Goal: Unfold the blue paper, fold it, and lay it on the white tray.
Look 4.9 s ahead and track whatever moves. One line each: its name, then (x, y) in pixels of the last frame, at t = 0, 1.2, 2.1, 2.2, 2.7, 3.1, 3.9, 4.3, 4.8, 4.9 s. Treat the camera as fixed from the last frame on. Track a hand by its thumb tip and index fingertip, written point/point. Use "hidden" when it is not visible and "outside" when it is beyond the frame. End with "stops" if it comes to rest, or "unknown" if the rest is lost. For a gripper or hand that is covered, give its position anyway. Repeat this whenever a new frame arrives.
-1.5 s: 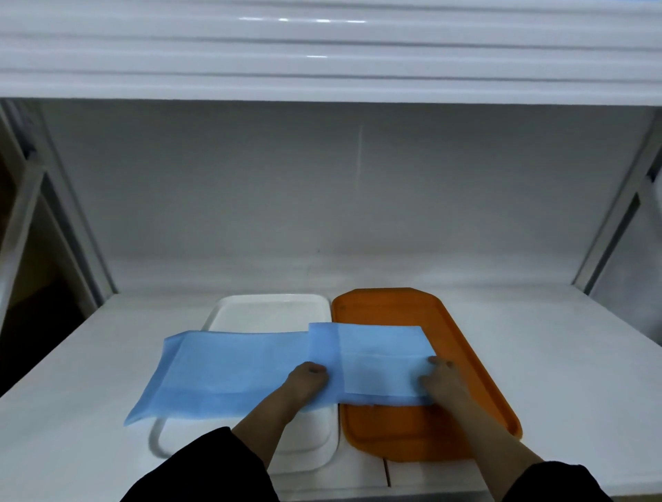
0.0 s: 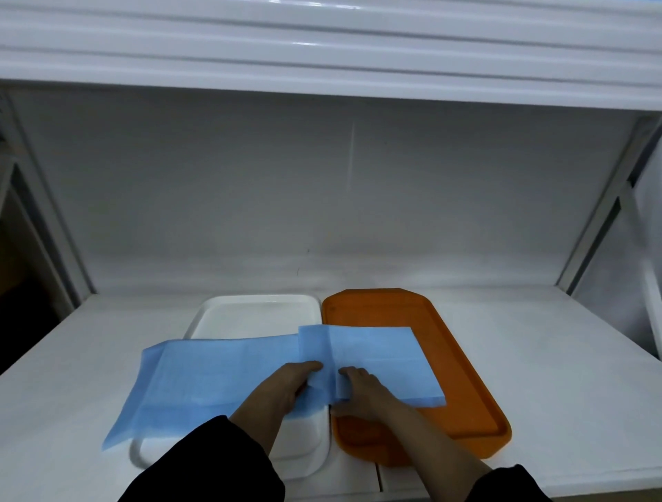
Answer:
blue and white paper pad: (300, 362) (347, 362) (355, 364) (353, 364) (343, 371) (336, 370) (324, 372) (322, 393) (322, 401) (322, 402)
left hand: (325, 364)/(320, 371) (406, 316)/(398, 318) (413, 407)/(406, 371) (404, 407)/(397, 372) (348, 408)/(339, 364) (317, 412)/(313, 365) (273, 445)/(283, 407) (275, 428)/(273, 400) (272, 425)/(264, 422) (251, 420)/(252, 419)
right hand: (329, 406)/(341, 366) (506, 300)/(482, 301) (544, 366)/(566, 367) (544, 381)/(571, 380) (417, 374)/(421, 343) (360, 406)/(354, 367) (370, 448)/(359, 423) (386, 467)/(382, 448) (375, 416)/(379, 410) (397, 410)/(394, 406)

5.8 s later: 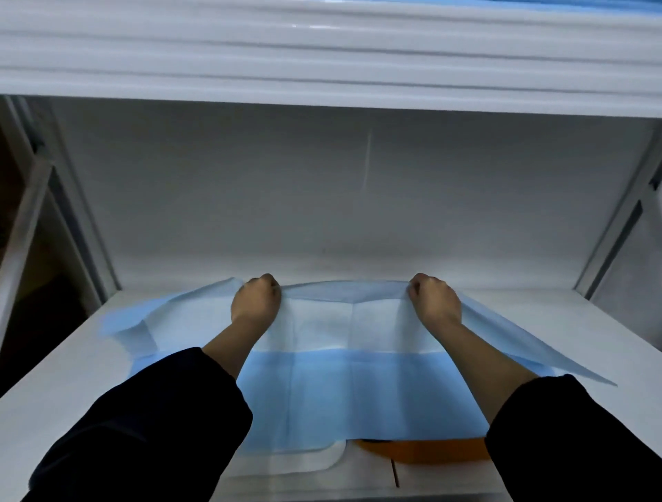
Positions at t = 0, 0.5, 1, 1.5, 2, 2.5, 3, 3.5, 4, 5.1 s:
blue and white paper pad: (346, 357) (342, 349) (342, 361) (342, 360) (343, 355) (343, 354) (344, 352) (344, 349) (344, 370) (352, 436)
left hand: (270, 284)/(271, 286) (290, 309)/(275, 280) (341, 402)/(335, 356) (354, 425)/(350, 375) (357, 398)/(349, 365) (370, 408)/(361, 366) (373, 408)/(371, 373) (364, 363)/(353, 340) (307, 390)/(322, 351) outside
right hand: (419, 281)/(417, 287) (385, 306)/(392, 274) (359, 364)/(361, 344) (366, 367)/(368, 346) (394, 382)/(389, 362) (404, 388)/(399, 367) (407, 351)/(404, 348) (407, 321)/(410, 322) (470, 369)/(452, 369) outside

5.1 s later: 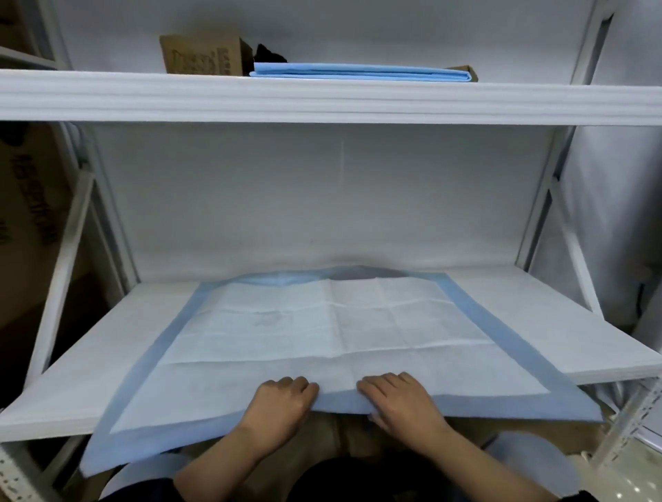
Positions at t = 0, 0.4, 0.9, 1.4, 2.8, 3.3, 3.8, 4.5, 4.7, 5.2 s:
blue and white paper pad: (336, 336) (335, 347) (332, 341) (333, 344) (336, 327) (342, 306) (366, 311) (397, 297) (385, 299) (346, 295)
left hand: (290, 431)/(297, 414) (295, 486)/(303, 452) (316, 480)/(304, 455) (323, 400)/(327, 380) (322, 340)/(325, 353) (323, 300)/(321, 300) (352, 295)/(335, 273) (355, 254)/(355, 257) (331, 248)/(334, 249) (288, 243)/(287, 246)
right hand: (375, 428)/(360, 395) (362, 468)/(352, 433) (362, 437)/(355, 417) (357, 501)/(360, 422) (366, 342)/(356, 334) (382, 249)/(367, 238) (416, 221)/(402, 211) (460, 202)/(449, 196) (454, 201)/(446, 194) (428, 207)/(419, 207)

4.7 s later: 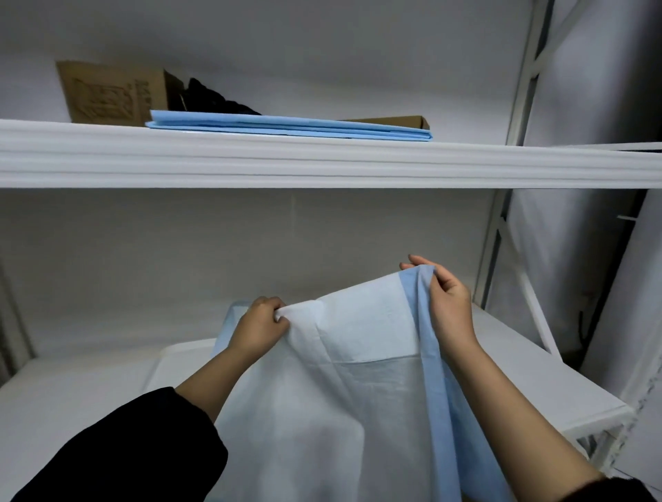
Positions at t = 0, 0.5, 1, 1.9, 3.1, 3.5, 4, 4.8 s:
blue and white paper pad: (346, 388) (298, 388) (288, 385) (292, 398) (279, 401) (281, 398) (277, 402) (288, 405)
left hand: (280, 318)/(283, 320) (223, 320)/(221, 324) (223, 296)/(225, 303) (275, 282)/(269, 285) (187, 307)/(146, 272) (160, 311)/(151, 283) (150, 285)/(153, 290) (150, 286)/(151, 286)
right hand: (419, 268)/(410, 259) (390, 271)/(380, 272) (396, 246)/(380, 259) (304, 287)/(291, 267) (282, 294)/(296, 295) (287, 296)/(300, 297) (288, 293)/(302, 300) (298, 295)/(311, 300)

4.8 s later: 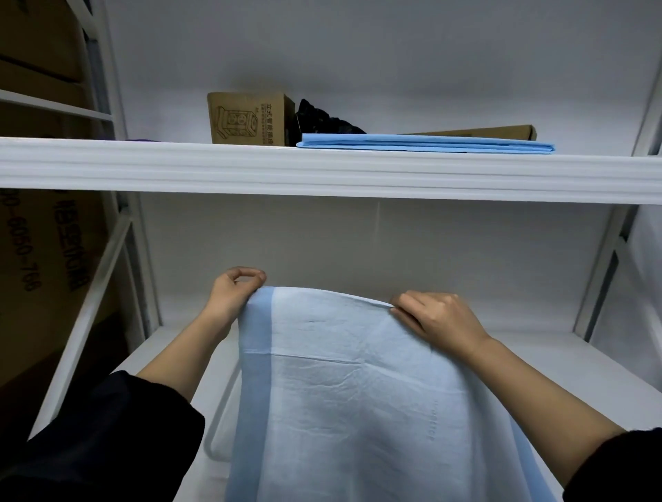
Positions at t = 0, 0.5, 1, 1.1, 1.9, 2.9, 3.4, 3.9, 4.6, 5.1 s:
blue and white paper pad: (378, 398) (378, 402) (379, 401) (380, 401) (381, 402) (371, 408) (361, 402) (379, 403) (372, 394) (358, 391)
left hand: (266, 276)/(266, 276) (258, 268)/(272, 290) (229, 276)/(240, 274) (219, 272)/(235, 270) (282, 296)/(276, 303) (359, 312)/(355, 309) (330, 292)/(323, 298) (297, 302)/(300, 308) (297, 300)/(303, 278) (306, 328)/(306, 310)
right hand: (395, 297)/(403, 304) (396, 302)/(404, 306) (400, 297)/(406, 304) (399, 296)/(407, 304) (395, 295)/(405, 300) (376, 298)/(388, 303) (421, 334)/(434, 329) (474, 301)/(460, 298) (444, 294)/(431, 289) (410, 328)/(407, 313)

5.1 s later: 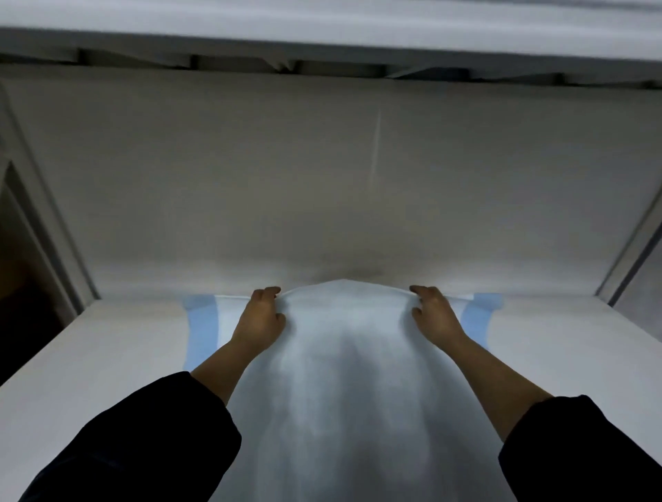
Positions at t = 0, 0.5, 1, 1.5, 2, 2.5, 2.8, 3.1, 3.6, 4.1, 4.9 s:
blue and white paper pad: (346, 393) (346, 372) (347, 366) (342, 389) (344, 404) (343, 408) (342, 403) (343, 407) (362, 410) (370, 376) (360, 364)
left hand: (276, 312)/(276, 286) (300, 320)/(284, 286) (320, 340)/(310, 301) (295, 391)/(283, 362) (251, 476)/(245, 428) outside/(212, 458) outside/(184, 485) (170, 461)/(169, 466) (209, 369)/(213, 342) (234, 405)/(227, 392) (225, 357)/(217, 364)
right hand: (416, 308)/(412, 286) (413, 312)/(414, 295) (380, 327)/(387, 296) (370, 391)/(384, 372) (297, 473)/(312, 423) outside/(249, 468) outside/(242, 471) (242, 492)/(251, 456) (274, 386)/(278, 393) (313, 328)/(293, 306) (328, 321)/(311, 301)

